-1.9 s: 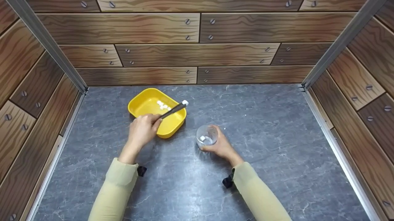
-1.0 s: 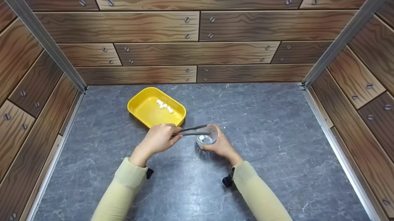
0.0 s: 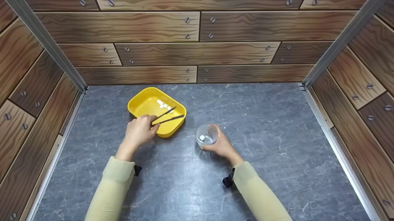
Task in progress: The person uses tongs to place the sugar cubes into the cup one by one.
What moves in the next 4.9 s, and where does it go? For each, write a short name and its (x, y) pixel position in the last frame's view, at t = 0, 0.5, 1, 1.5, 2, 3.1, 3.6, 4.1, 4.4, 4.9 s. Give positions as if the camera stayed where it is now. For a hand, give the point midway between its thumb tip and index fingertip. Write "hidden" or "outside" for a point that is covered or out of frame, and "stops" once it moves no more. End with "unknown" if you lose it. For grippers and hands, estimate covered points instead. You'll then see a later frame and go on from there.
black tongs: (167, 117) (159, 114) (160, 115) (162, 115) (164, 116) (163, 116) (163, 116) (158, 118) stops
left hand: (166, 125) (159, 123) (159, 125) (161, 124) (162, 124) (160, 123) (160, 125) (156, 128) stops

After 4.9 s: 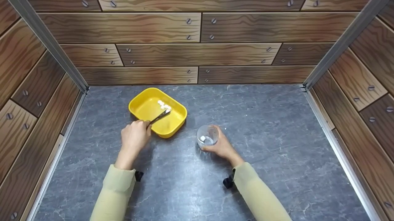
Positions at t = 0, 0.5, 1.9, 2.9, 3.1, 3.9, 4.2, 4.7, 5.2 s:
black tongs: (159, 117) (170, 120) (192, 131) (169, 119) (164, 117) (157, 116) (157, 114) (161, 112) (162, 112)
white sugar cube: (167, 111) (180, 114) (210, 142) stops
left hand: (158, 129) (166, 131) (187, 141) (168, 127) (164, 126) (156, 127) (156, 125) (160, 122) (161, 122)

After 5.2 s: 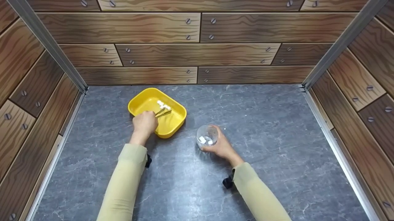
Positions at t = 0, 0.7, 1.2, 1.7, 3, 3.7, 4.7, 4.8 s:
black tongs: (162, 112) (164, 112) (164, 111) (164, 112) (160, 117) (161, 117) (184, 120) (187, 121)
white sugar cube: (169, 108) (169, 108) (169, 108) (169, 109) (166, 112) (168, 111) (196, 112) (199, 113)
left hand: (160, 122) (162, 122) (163, 122) (162, 122) (159, 128) (160, 129) (179, 133) (182, 133)

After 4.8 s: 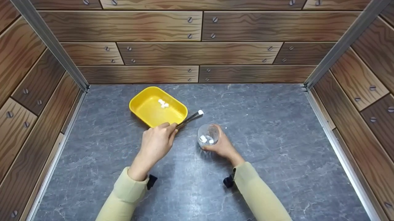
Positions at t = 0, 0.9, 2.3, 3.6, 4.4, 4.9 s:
black tongs: (188, 120) (193, 127) (160, 115) (155, 112) (156, 111) (157, 109)
white sugar cube: (201, 112) (209, 138) stops
left hand: (183, 132) (188, 136) (159, 125) (154, 120) stops

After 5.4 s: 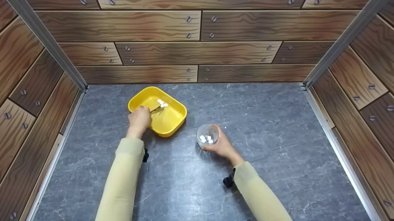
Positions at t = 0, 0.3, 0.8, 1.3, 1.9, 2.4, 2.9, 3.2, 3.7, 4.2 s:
black tongs: (156, 109) (155, 109) (152, 112) (150, 114) (157, 111) (167, 109) (178, 114) (184, 118) (195, 127) (193, 129)
white sugar cube: (163, 106) (162, 105) (158, 108) (158, 108) (165, 103) (177, 102) (189, 106) (197, 111) (207, 122) (206, 140)
left hand: (155, 118) (154, 118) (151, 121) (151, 123) (156, 122) (164, 122) (173, 125) (178, 128) (188, 135) (188, 137)

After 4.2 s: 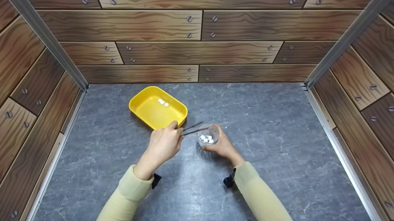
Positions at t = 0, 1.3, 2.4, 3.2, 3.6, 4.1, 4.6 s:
black tongs: (193, 129) (173, 119) (162, 114) (157, 111) (159, 109) stops
left hand: (188, 137) (172, 129) (161, 124) (156, 121) (157, 119) (158, 116) (159, 116)

